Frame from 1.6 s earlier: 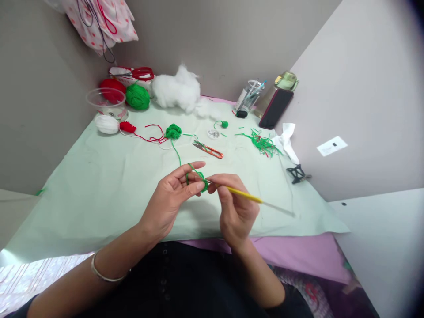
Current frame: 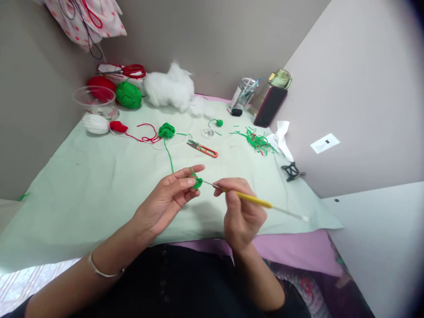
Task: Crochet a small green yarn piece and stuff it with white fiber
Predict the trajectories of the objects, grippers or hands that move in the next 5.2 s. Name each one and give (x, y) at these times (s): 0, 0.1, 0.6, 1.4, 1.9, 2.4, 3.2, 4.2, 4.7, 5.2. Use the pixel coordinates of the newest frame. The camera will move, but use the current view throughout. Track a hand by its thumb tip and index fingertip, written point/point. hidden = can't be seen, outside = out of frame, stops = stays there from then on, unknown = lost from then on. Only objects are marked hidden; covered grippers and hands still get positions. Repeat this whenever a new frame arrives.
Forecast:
yellow-handled crochet hook: (252, 200) (250, 187) (222, 210) (236, 182) (226, 217) (233, 193) (233, 189) (237, 181) (209, 226) (237, 195)
left hand: (202, 179)/(207, 169) (204, 183)/(208, 169) (196, 180)/(201, 172) (192, 187)/(197, 174) (195, 188)/(195, 170) (197, 183)/(198, 166) (197, 184)/(199, 171) stops
right hand: (224, 189)/(213, 184) (229, 185)/(216, 183) (205, 192)/(196, 184) (221, 182)/(208, 183) (200, 200)/(189, 191) (211, 184)/(199, 182) (211, 184)/(201, 181) (223, 179)/(212, 180) (200, 199)/(189, 191) (211, 188)/(200, 183)

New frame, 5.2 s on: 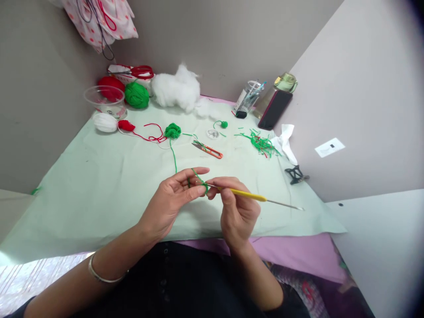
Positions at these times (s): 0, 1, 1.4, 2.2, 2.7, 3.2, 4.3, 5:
yellow-handled crochet hook: (246, 194) (251, 180) (229, 224) (250, 197) (246, 180) (251, 205) (218, 219) (248, 180)
right hand: (220, 187)/(210, 183) (234, 181)/(223, 181) (208, 198)/(198, 190) (223, 188)/(215, 182) (232, 179)/(222, 181) (225, 196)/(213, 192) (210, 191)/(201, 186) (235, 178)/(225, 179)

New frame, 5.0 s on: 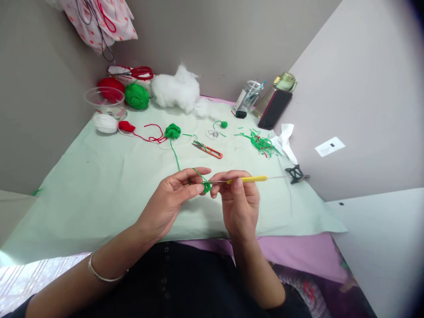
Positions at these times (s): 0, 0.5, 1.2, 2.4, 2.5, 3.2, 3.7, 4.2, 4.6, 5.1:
yellow-handled crochet hook: (248, 179) (246, 210) (266, 238) (273, 224) (271, 223) (272, 224) (272, 236) (290, 224) (277, 199) (268, 200)
small green crochet piece: (207, 187) (204, 187) (226, 192) (228, 194) (226, 193) (228, 197) (232, 193) (229, 198) (226, 202) (226, 201)
left hand: (207, 183)/(210, 171) (206, 185)/(206, 168) (226, 187)/(223, 168) (230, 188)/(231, 174) (228, 188)/(230, 174) (231, 192)/(231, 179) (238, 194)/(230, 170) (236, 194)/(234, 173) (231, 199)/(232, 178) (230, 196)/(229, 177)
right hand: (235, 178)/(226, 179) (220, 196)/(209, 191) (237, 206)/(230, 201) (238, 201)/(234, 195) (237, 201)/(235, 196) (241, 203)/(234, 199) (238, 206)/(239, 200) (254, 207)/(249, 201) (262, 195)/(250, 194) (249, 195)/(240, 193)

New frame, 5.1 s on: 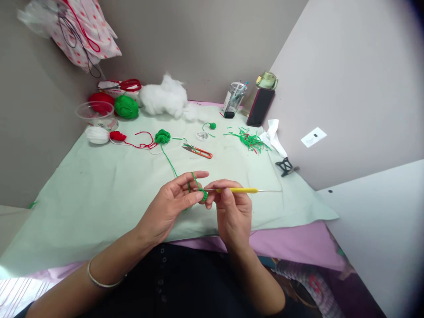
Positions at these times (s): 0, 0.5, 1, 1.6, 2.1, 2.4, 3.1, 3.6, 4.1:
small green crochet piece: (205, 195) (204, 195) (203, 193) (202, 194) (197, 192) (196, 196) (194, 198) (198, 191) (195, 183)
left hand: (207, 190)/(208, 173) (207, 187)/(207, 172) (211, 192)/(208, 170) (206, 190)/(208, 166) (200, 189)/(205, 168) (199, 190)/(206, 172) (197, 189)/(208, 175) (205, 191)/(201, 169) (199, 180)/(200, 165)
right hand: (224, 187)/(215, 186) (222, 188)/(213, 187) (222, 187)/(213, 186) (222, 186)/(212, 187) (223, 182)/(213, 185) (224, 180)/(214, 185) (227, 183)/(217, 188) (214, 187)/(204, 186) (221, 183)/(210, 182)

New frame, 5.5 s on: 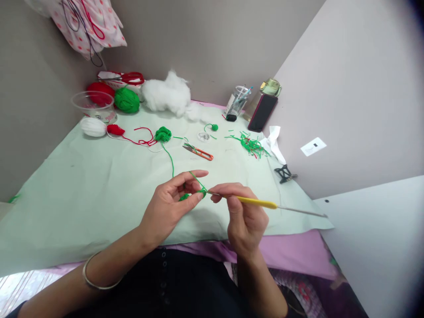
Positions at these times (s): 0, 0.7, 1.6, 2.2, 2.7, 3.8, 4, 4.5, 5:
yellow-handled crochet hook: (255, 201) (253, 199) (252, 194) (228, 185) (226, 215) (183, 166) (178, 170) (174, 174) (173, 171)
small green crochet piece: (203, 192) (200, 189) (197, 187) (198, 188) (193, 197) (182, 147) (178, 152) (176, 156) (175, 151)
left hand: (207, 192)/(208, 174) (204, 186)/(206, 170) (208, 188)/(209, 176) (206, 180)/(202, 181) (200, 188)/(197, 192) (188, 143)/(181, 147) (185, 151)/(178, 149) (182, 146)/(181, 154) (180, 151)/(179, 149)
right hand: (226, 196)/(213, 191) (230, 190)/(219, 188) (230, 189)/(222, 186) (202, 191)/(202, 186) (212, 192)/(213, 207) (185, 138)/(188, 150) (185, 141)/(185, 150) (179, 154)/(178, 156) (188, 144)/(190, 149)

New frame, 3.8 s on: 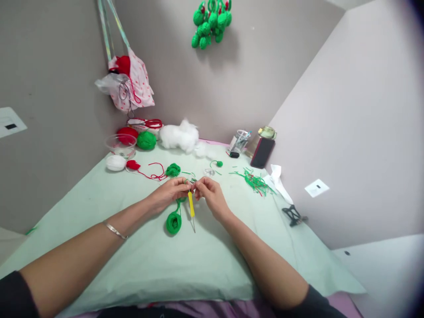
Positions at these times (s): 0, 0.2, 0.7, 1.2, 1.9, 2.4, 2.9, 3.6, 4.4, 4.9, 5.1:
yellow-handled crochet hook: (191, 205) (186, 208) (183, 212) (182, 209) (183, 213) (182, 214) (182, 214) (182, 215) (181, 218) stops
small green crochet piece: (191, 186) (188, 190) (185, 194) (185, 189) (185, 195) (189, 192) (189, 191) (188, 193) (188, 194) (189, 192) (188, 195)
left hand: (197, 183)/(191, 187) (194, 190)/(188, 187) (192, 186)/(190, 192) (190, 189)/(188, 186) (190, 188)/(189, 192) (192, 193)/(188, 190) (193, 194)/(188, 190) (193, 191)/(188, 190) stops
right hand: (195, 179)/(196, 189) (195, 181)/(194, 188) (188, 192)/(187, 194) (197, 183)/(198, 187) (188, 194)/(187, 195) (193, 190)/(190, 192) (190, 189)/(191, 191) (190, 192)/(191, 192) (190, 193)/(188, 194) (191, 188)/(192, 191) (188, 192)/(190, 191)

